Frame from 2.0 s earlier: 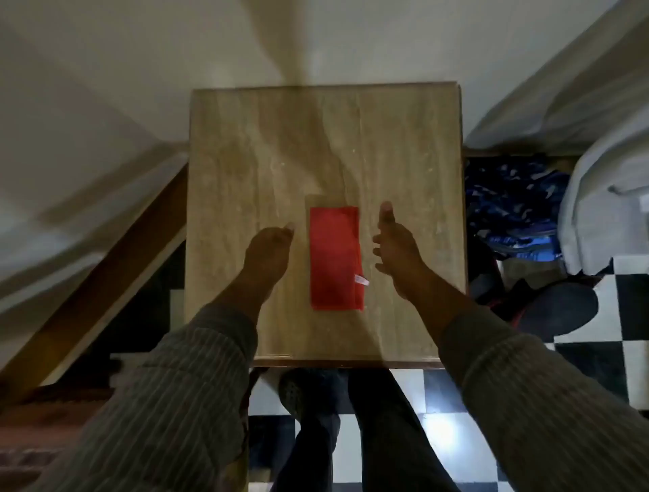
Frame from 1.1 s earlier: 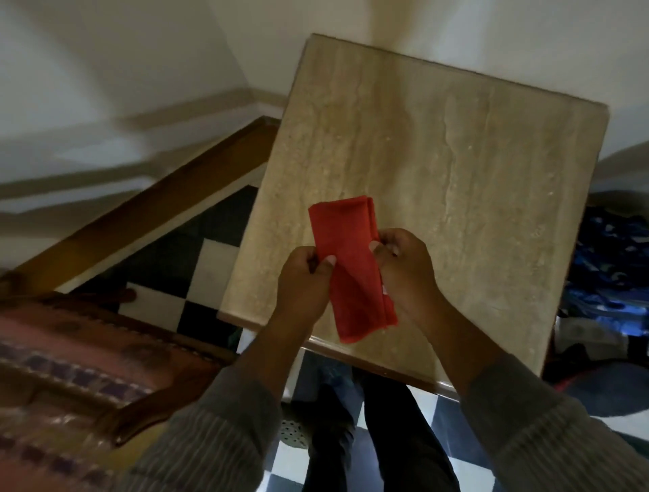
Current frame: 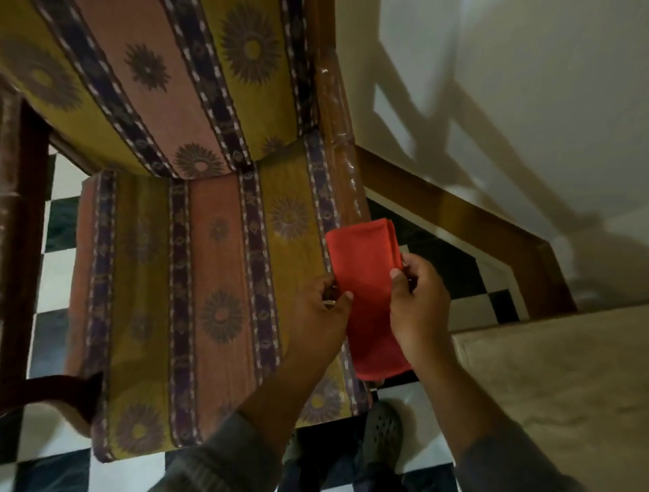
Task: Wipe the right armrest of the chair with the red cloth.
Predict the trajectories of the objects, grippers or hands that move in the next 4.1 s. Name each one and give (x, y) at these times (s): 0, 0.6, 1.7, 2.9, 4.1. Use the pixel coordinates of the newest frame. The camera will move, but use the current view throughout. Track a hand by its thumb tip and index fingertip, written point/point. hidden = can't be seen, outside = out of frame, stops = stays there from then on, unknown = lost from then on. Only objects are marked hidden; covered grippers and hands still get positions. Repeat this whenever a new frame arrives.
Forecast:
folded red cloth: (370, 298) (363, 289) (352, 249) (342, 193) (335, 103)
left hand: (348, 287)/(357, 275) (322, 279)/(306, 244) (327, 282)/(302, 248) (330, 283)/(305, 251) (329, 223)/(306, 183)
right hand: (396, 265)/(397, 250) (339, 276)/(352, 232) (328, 239)/(348, 196) (321, 187)/(325, 141) (300, 83)/(330, 34)

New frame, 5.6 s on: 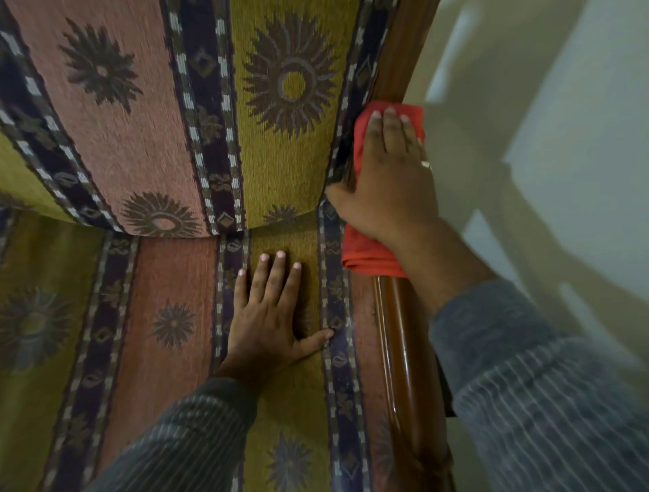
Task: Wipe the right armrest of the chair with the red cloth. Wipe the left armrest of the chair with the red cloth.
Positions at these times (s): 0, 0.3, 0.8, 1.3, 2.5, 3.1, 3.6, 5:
folded red cloth: (385, 189) (390, 186) (394, 231) (394, 219) (409, 350) (409, 353) (419, 409) outside
left hand: (330, 331)/(295, 265) (329, 330)/(295, 266) (329, 329)/(296, 267) (331, 329)/(298, 267) (324, 348)/(291, 289) (325, 352)/(291, 295) (334, 386)/(298, 320) outside
right hand: (331, 181)/(381, 108) (310, 188)/(374, 106) (330, 207)/(380, 146) (335, 189)/(378, 132) (344, 334)/(405, 253) (352, 324)/(415, 255) (361, 383)/(430, 310) outside

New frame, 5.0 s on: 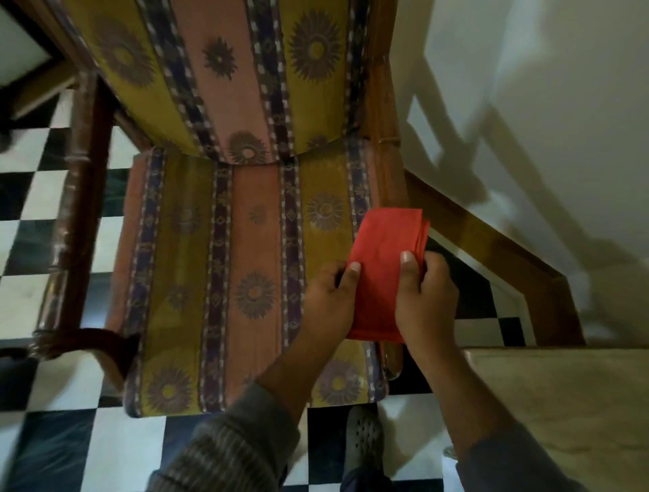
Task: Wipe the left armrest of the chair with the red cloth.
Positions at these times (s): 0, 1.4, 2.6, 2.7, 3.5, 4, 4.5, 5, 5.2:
folded red cloth: (386, 274) (55, 294) (58, 251) (56, 251) (59, 237) (90, 164) (92, 145) (101, 120) (101, 121)
left hand: (354, 261)/(362, 278) (90, 283)/(73, 246) (71, 225)/(49, 193) (76, 228)/(67, 192) (80, 219)/(75, 182) (99, 138)/(86, 102) (106, 128)/(94, 92) (106, 97)/(91, 62) (106, 93)/(87, 61)
right hand: (408, 250)/(405, 257) (160, 282)/(174, 263) (163, 295)/(182, 262) (158, 293)/(175, 259) (139, 252)/(169, 220) (145, 239)/(171, 206) (144, 238)/(171, 205) (143, 198)/(168, 177) (143, 199)/(169, 180)

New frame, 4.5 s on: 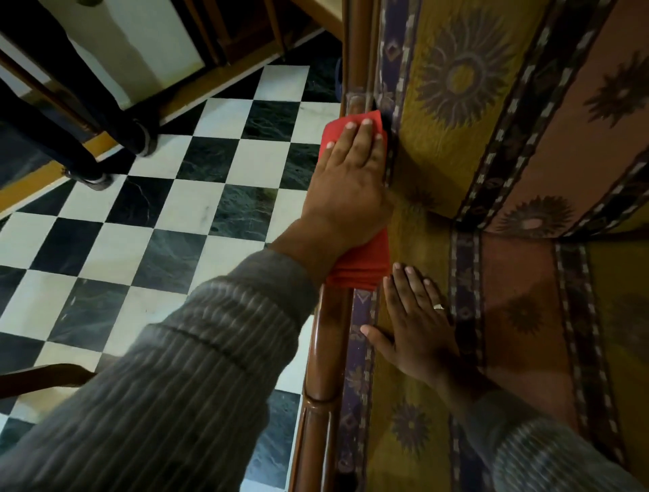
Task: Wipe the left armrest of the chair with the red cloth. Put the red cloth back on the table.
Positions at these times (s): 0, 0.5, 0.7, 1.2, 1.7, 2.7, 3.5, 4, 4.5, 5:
folded red cloth: (354, 201) (360, 164) (361, 166) (360, 162) (355, 166) (342, 246) (323, 367) (313, 472) outside hidden
left hand: (389, 184)/(377, 130) (390, 137)/(373, 86) (392, 132)/(369, 85) (384, 133)/(361, 81) (381, 147)/(366, 89) (381, 233)/(362, 168) (359, 350)/(341, 284) (310, 433)/(278, 367) outside unknown
right hand: (365, 325)/(393, 277) (363, 265)/(385, 235) (364, 267)/(386, 239) (363, 266)/(387, 231) (362, 266)/(388, 232) (367, 297)/(390, 270) (364, 353)/(389, 313) (371, 376)/(370, 357) outside unknown

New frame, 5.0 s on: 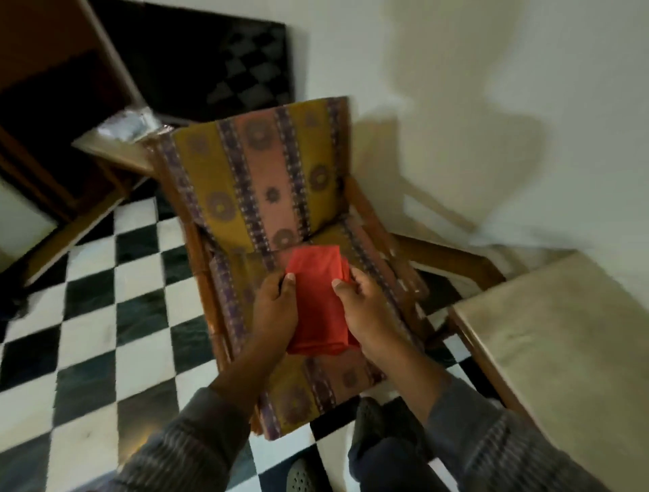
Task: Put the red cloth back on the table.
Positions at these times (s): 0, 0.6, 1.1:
folded red cloth: (318, 299) (644, 339) (616, 375)
left hand: (286, 271)/(295, 277) (641, 299)/(635, 302) (614, 349)/(608, 352)
right hand: (335, 276)/(337, 264) outside (629, 385)/outside

